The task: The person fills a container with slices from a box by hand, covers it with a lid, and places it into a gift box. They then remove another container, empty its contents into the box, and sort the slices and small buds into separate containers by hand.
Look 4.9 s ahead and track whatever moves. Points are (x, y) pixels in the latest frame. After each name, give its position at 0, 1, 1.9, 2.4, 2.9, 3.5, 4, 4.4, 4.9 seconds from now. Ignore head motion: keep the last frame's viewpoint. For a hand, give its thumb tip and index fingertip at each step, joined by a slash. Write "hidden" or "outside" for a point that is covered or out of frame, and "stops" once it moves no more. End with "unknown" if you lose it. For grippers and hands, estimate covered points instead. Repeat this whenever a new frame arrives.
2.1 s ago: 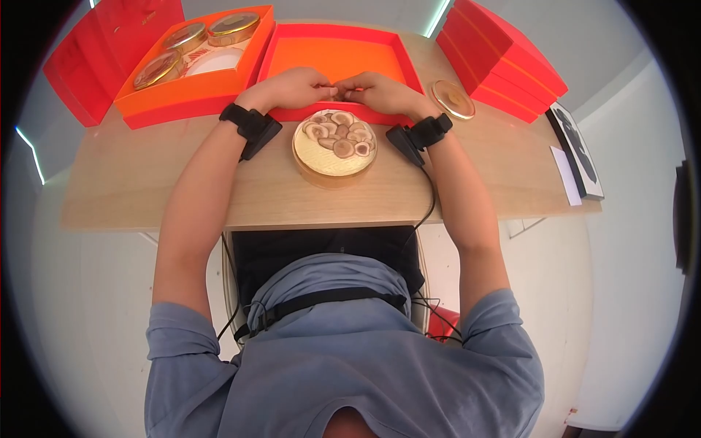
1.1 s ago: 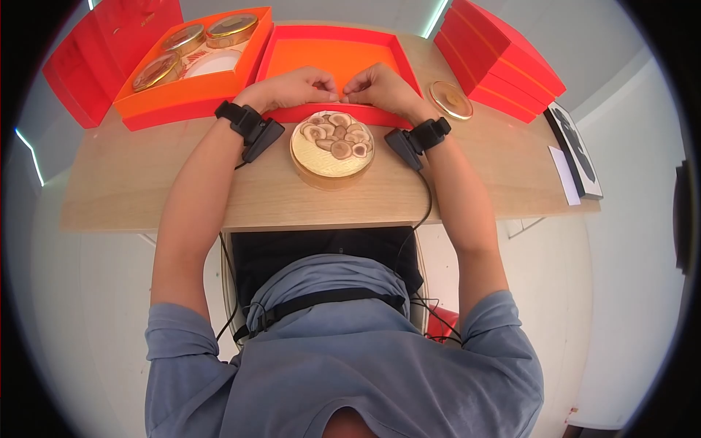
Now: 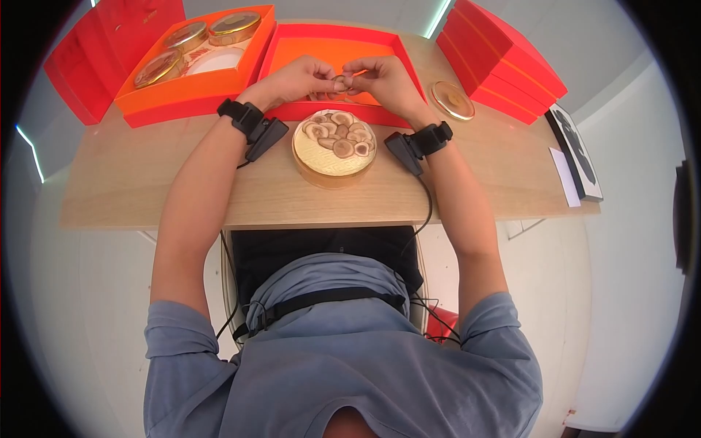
brown round slice: (342, 82) (348, 74) (359, 159) stops
dark-rimmed round slice: hidden (342, 93) (343, 93) (351, 87) (346, 160) (348, 167) stops
small pale slice: hidden hidden hidden hidden (341, 95) (344, 89) (345, 82) (347, 77) (351, 71)
left hand: (344, 85)/(337, 93) (342, 92)/(335, 98) (344, 89)/(339, 94) (343, 97)/(334, 99) (337, 98)/(328, 100) (346, 91)/(337, 94) (342, 81)/(331, 90) (339, 72)/(324, 90) (351, 57)/(344, 86)
right hand: (346, 79)/(344, 70) (349, 71)/(346, 76) (347, 90)/(349, 86) (353, 84)/(351, 78) (349, 154)/(345, 146) (345, 87)/(346, 87) (350, 85)/(351, 82) (354, 92)/(355, 85) (350, 68)/(351, 61)

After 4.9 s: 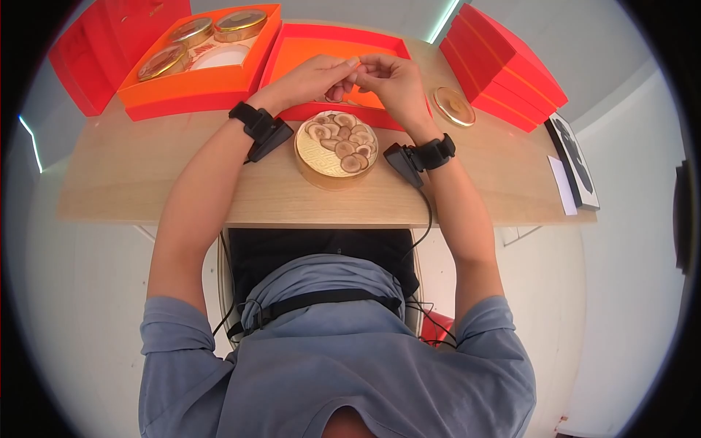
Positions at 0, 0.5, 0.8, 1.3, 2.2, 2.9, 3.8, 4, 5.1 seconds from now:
round gold container: (336, 148) (336, 148) (336, 148) (336, 148) (352, 162) (355, 172) (337, 147) (335, 145) (330, 154)
small pale slice: (355, 73) (361, 113) (372, 138) (370, 138) hidden hidden hidden hidden hidden
left hand: (356, 59)/(348, 88) (341, 50)/(329, 89) (342, 52)/(329, 91) (343, 52)/(328, 87) (325, 136)/(311, 112) (330, 209)/(280, 133) (301, 176)/(295, 105) (300, 179)/(294, 104) (326, 95)/(327, 95)
right hand: (355, 70)/(356, 64) (372, 108)/(365, 102) (373, 137)/(366, 131) (370, 138)/(366, 131) (401, 185)/(392, 143) (411, 191)/(410, 142) (384, 207)/(383, 155) (385, 207)/(385, 154) (357, 90)/(345, 92)

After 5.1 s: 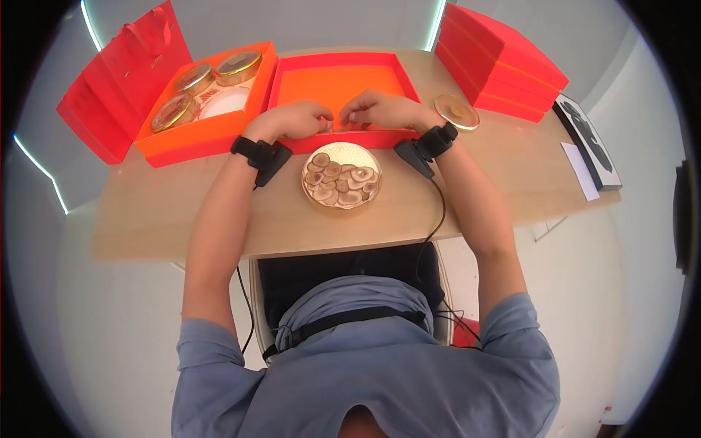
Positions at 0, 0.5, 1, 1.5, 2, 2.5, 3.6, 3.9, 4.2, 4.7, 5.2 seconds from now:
bunch of dried slices: (333, 128) (341, 126) (343, 123) (335, 120) (333, 119) hidden (332, 109) (336, 108) (337, 108) (330, 107) (330, 107)
tan round slice: hidden hidden hidden hidden (343, 114) (338, 150) (329, 165) stops
left hand: (327, 125)/(329, 124) (338, 125)/(336, 127) (339, 123)/(341, 125) (328, 116)/(335, 113) (339, 123)/(343, 120) (335, 122)/(342, 121) (332, 97)/(337, 104) (336, 100)/(340, 107) (337, 102)/(338, 108) stops
right hand: (354, 116)/(344, 119) (347, 124)/(344, 122) (348, 123)/(346, 117) (341, 107)/(336, 100) (343, 106)/(342, 94) (333, 145)/(329, 137) (339, 114)/(339, 103) (346, 106)/(347, 99) (355, 97)/(355, 92) (345, 115)/(347, 108) (352, 128)/(348, 126)

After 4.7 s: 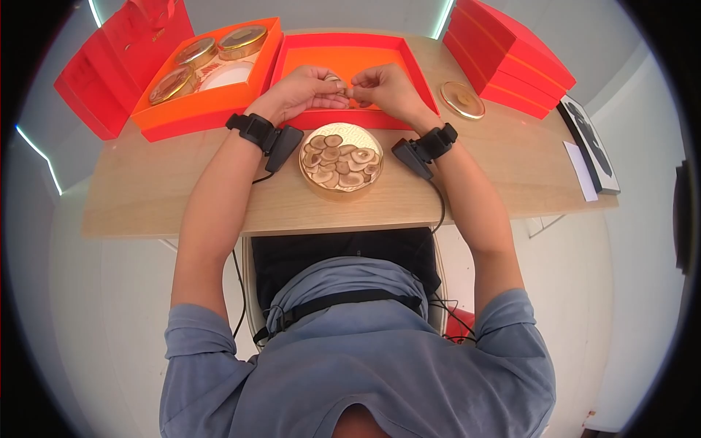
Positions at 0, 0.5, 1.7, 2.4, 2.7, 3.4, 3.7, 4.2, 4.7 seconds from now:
bunch of dried slices: (336, 83) (336, 83) (345, 95) hidden hidden hidden hidden hidden (340, 85)
tan round slice: hidden hidden (344, 81) (357, 140) (347, 143) stops
pale slice with dark center: hidden hidden (349, 98) (347, 94) (347, 92) (360, 93) (361, 134) (361, 141) (361, 141)
left hand: (344, 82)/(344, 87) (343, 83)/(342, 88) (350, 96)/(347, 96) (347, 93)/(343, 94) (345, 92)/(342, 93) (347, 85)/(347, 92) (347, 86)/(346, 93) (348, 87)/(346, 93) (346, 68)/(351, 84)
right hand: (351, 93)/(353, 86) (357, 107)/(353, 105) (348, 77)/(351, 68) (356, 131)/(353, 125) (348, 132)/(345, 125) (367, 91)/(364, 83) (363, 127)/(360, 121) (363, 130)/(366, 129) (347, 97)/(345, 88)

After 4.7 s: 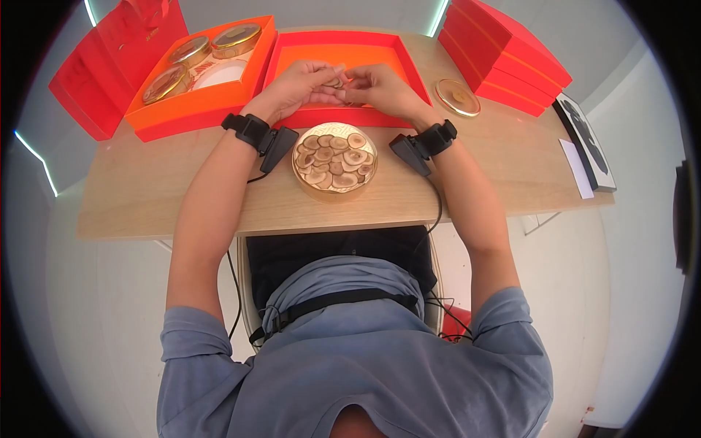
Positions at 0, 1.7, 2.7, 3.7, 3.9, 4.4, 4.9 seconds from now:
small pale slice: hidden (369, 136) (360, 115) hidden hidden hidden hidden
tan oval slice: hidden hidden (326, 90) (332, 94) (334, 94) (359, 106) (362, 144)
right hand: (342, 95)/(339, 86) (366, 139)/(366, 132) (361, 107)/(358, 101) (348, 94)/(347, 85) (344, 94)/(341, 86) (370, 101)/(364, 98) (369, 138)/(366, 133)

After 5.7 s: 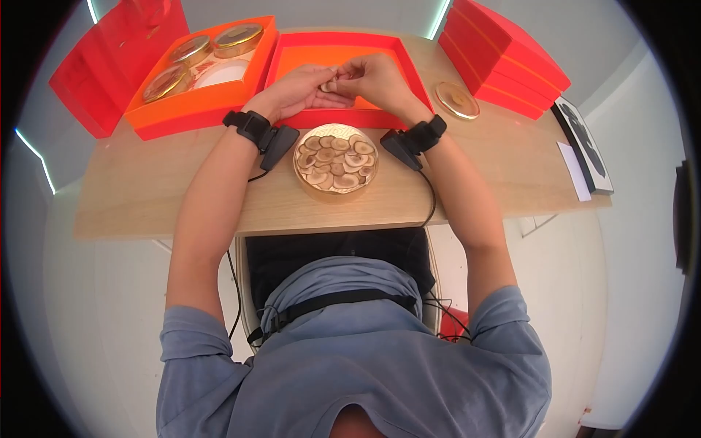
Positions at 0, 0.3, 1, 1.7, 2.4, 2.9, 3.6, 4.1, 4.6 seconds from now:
brown ringed slice: hidden hidden (357, 77) (346, 137) stops
pale-rimmed oval slice: hidden hidden (335, 70) (337, 76) (332, 117) (334, 129) stops
left hand: (336, 66)/(350, 81) (339, 66)/(353, 78) (336, 68)/(338, 80) (340, 76)/(337, 88) (335, 88)/(338, 90) (338, 86)/(337, 92) (337, 85)/(338, 91) (334, 82)/(334, 89) (327, 93)/(305, 103)
right hand: (335, 84)/(339, 81) (335, 82)/(337, 77) (361, 74)/(356, 76) (349, 106)/(355, 108) (341, 107)/(338, 104) (339, 120)/(340, 119) (343, 116)/(336, 117) (355, 93)/(353, 91) (350, 93)/(362, 107)

